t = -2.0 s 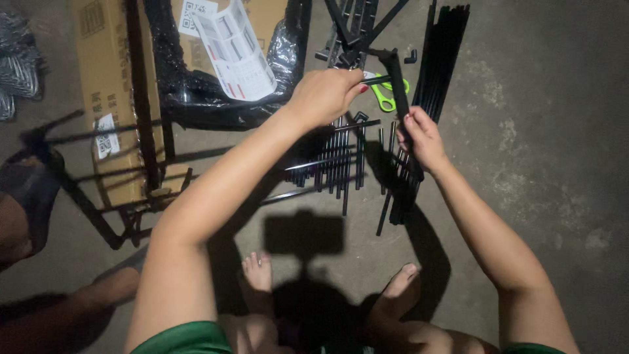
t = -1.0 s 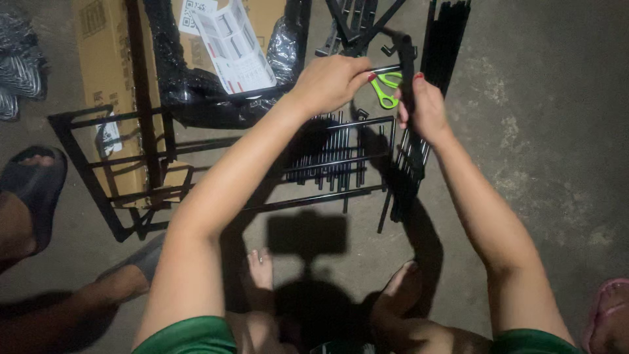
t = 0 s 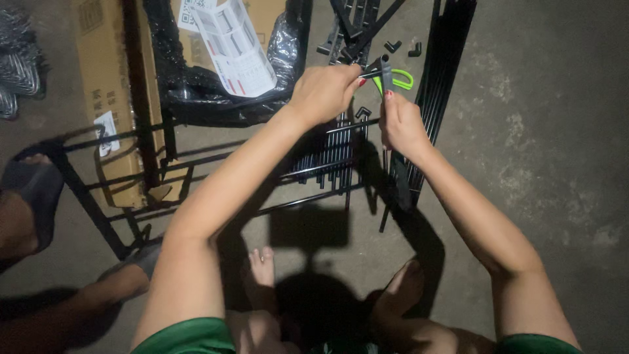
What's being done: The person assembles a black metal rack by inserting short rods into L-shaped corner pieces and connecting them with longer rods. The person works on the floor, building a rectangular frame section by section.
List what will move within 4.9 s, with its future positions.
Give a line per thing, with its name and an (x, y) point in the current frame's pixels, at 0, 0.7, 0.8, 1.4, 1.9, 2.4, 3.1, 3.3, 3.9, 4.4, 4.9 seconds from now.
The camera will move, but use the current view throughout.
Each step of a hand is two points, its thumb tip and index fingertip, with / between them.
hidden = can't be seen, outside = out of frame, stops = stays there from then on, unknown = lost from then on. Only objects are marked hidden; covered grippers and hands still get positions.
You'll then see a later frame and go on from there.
black plastic side bracket: (390, 128) (393, 115) (390, 116) (391, 119) (392, 110) (398, 119) (392, 120) (390, 125) (405, 138) (392, 138) (388, 130)
left hand: (361, 80)/(353, 81) (366, 73)/(357, 73) (362, 71)/(354, 68) (367, 121)/(362, 116) (371, 121)/(362, 118) (383, 76)/(380, 63) (380, 79)/(376, 68) (378, 83)/(374, 74) (366, 89)/(373, 72) (376, 86)/(371, 80) (380, 86)/(373, 74)
right hand: (392, 93)/(388, 114) (390, 113)/(389, 106) (390, 133)/(390, 123) (390, 136)/(390, 125) (391, 128)/(398, 111) (397, 127)/(395, 129) (382, 131)/(393, 109) (381, 133)/(393, 109) (394, 138)/(394, 107) (387, 139)/(402, 104) (380, 133)/(380, 113)

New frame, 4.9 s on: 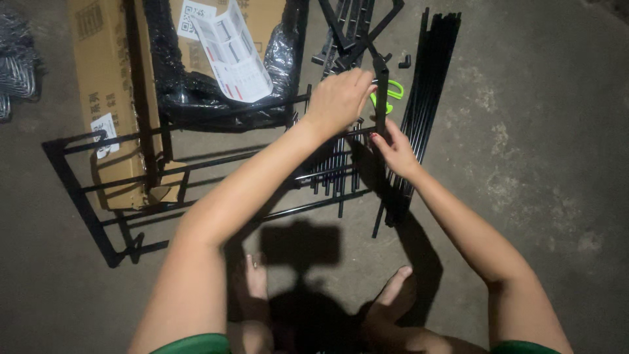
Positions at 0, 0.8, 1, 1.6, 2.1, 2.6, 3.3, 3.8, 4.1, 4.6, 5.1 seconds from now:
black rack frame with four long rods: (221, 167) (218, 168) (212, 169) (222, 179) (219, 176) (215, 164) (216, 168) (213, 148) (214, 149) (205, 142) (209, 144)
black plastic side bracket: (381, 133) (384, 127) (385, 125) (389, 133) (386, 135) (391, 151) (378, 134) (377, 83) (385, 61) (408, 122) (369, 130)
left hand: (375, 88)/(368, 77) (359, 138)/(362, 130) (355, 139)/(360, 128) (368, 123)/(377, 104) (375, 92)/(372, 88) (365, 96)/(362, 88) (368, 89)/(358, 80) (371, 86)/(368, 78) (371, 96)/(376, 83) (354, 70)/(349, 63) (358, 73)/(362, 65)
right hand: (373, 135)/(374, 116) (376, 138)/(376, 126) (378, 138)/(379, 122) (381, 141)/(387, 131) (383, 78)/(381, 82) (372, 73)/(371, 90) (374, 80)/(366, 84) (377, 96)/(375, 84) (384, 83)/(378, 66) (401, 85)/(398, 72) (377, 95)/(368, 84)

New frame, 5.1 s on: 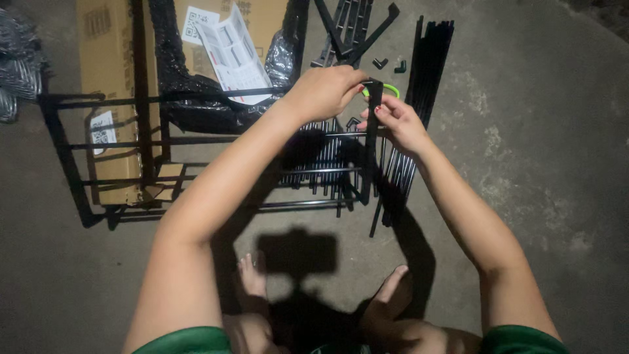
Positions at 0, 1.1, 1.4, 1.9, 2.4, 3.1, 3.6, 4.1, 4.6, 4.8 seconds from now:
black rack frame with four long rods: (214, 157) (213, 161) (214, 161) (214, 163) (212, 160) (209, 160) stops
black plastic side bracket: (371, 143) (374, 157) (375, 155) (374, 156) (371, 150) (369, 150) (360, 151) (362, 154) (362, 149) (362, 147)
left hand: (360, 88)/(364, 80) (351, 151)/(363, 90) (351, 148)/(363, 87) (351, 149)/(367, 123) (352, 146)/(363, 132) (351, 136)/(351, 115) (341, 111)/(344, 99) (344, 108)/(346, 98) (334, 146)/(335, 142) (335, 147)/(335, 141)
right hand: (378, 109)/(369, 98) (379, 114)/(370, 107) (379, 114)/(370, 105) (381, 112)/(373, 107) (380, 109)/(373, 102) (374, 109)/(365, 106) (364, 113)/(357, 110) (363, 113)/(355, 110) (364, 108)/(358, 107) (363, 105)/(358, 104)

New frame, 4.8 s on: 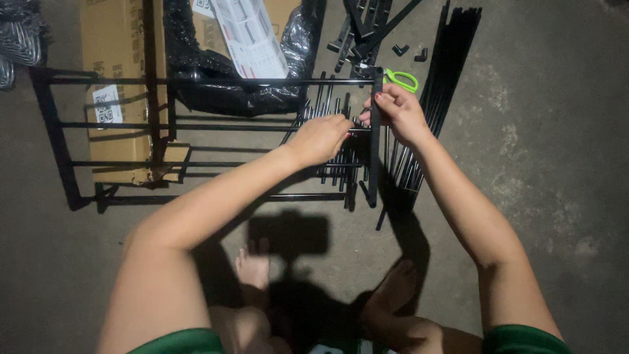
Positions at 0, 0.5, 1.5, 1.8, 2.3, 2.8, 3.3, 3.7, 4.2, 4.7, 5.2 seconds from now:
black rack frame with four long rods: (214, 145) (217, 141) (215, 133) (216, 131) (214, 129) (213, 128) (221, 114) (218, 117) (217, 120) (217, 115) (210, 113)
black plastic side bracket: (374, 139) (378, 136) (372, 112) (372, 108) (371, 105) (369, 104) (376, 89) (369, 88) stops
left hand: (347, 137)/(348, 130) (352, 127)/(348, 123) (344, 139)/(350, 127) (349, 147)/(343, 144) (353, 146)/(345, 142) (351, 142)/(343, 138) (355, 123)/(359, 112) (349, 147)/(353, 135) (352, 160)/(346, 159) stops
right hand: (380, 94)/(374, 93) (384, 90)/(376, 89) (375, 143)/(371, 125) (375, 137)/(372, 120) (375, 135)/(372, 118) (372, 136)/(369, 119) (391, 153)/(385, 138) (376, 161)/(372, 148) (378, 162)/(374, 151) (379, 160)/(374, 148) (377, 158)/(369, 147)

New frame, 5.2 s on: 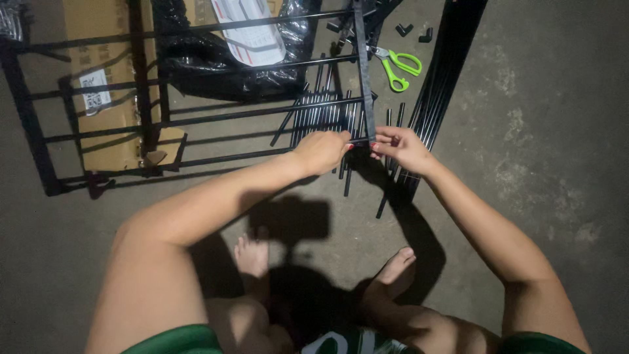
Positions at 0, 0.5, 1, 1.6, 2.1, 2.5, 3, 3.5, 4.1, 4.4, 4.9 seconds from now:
black rack frame with four long rods: (199, 100) (199, 100) (201, 99) (199, 98) (208, 100) (209, 101) (207, 105) (204, 104) (205, 113) (208, 111) (210, 118)
left hand: (349, 145)/(341, 145) (356, 146)/(347, 145) (355, 141)/(347, 140) (349, 140)/(343, 140) (347, 141)/(341, 141) (349, 141)/(342, 141) (350, 145)/(340, 144) (350, 107)/(343, 109) (352, 119)/(354, 107) (361, 145)/(356, 133) (360, 142)/(359, 137)
right hand: (374, 147)/(366, 135) (383, 146)/(373, 137) (385, 142)/(373, 132) (379, 139)/(369, 132) (377, 141)/(369, 130) (379, 140)/(368, 128) (374, 143)/(366, 132) (371, 107)/(364, 96) (364, 115)/(363, 89) (365, 128)/(367, 92) (363, 135)/(368, 96)

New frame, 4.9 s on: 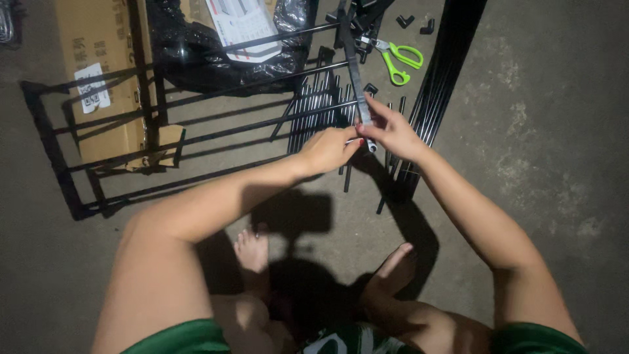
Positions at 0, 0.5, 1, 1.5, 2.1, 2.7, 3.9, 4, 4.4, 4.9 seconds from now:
black rack frame with four long rods: (206, 116) (202, 113) (209, 114) (208, 112) (209, 117) (199, 116) (197, 124) (195, 126) (203, 144) (213, 159)
black plastic side bracket: (356, 79) (352, 73) (355, 72) (355, 71) (353, 71) (348, 79) (361, 109) (352, 104) (351, 116) (364, 145)
left hand: (359, 140)/(357, 135) (359, 136)/(351, 134) (366, 132)/(358, 131) (365, 135)/(358, 133) (362, 134)/(358, 132) (354, 142)/(351, 142) (340, 164)/(332, 172) (336, 168)/(328, 175) (337, 162)/(331, 163) (336, 128)/(329, 132)
right hand: (361, 132)/(366, 93) (365, 142)/(370, 108) (368, 138)/(373, 106) (369, 139)/(372, 107) (368, 139)/(373, 106) (368, 148)/(366, 120) (370, 130)/(352, 145) (370, 130)/(349, 143) (366, 106)/(350, 109) (370, 92)/(347, 118)

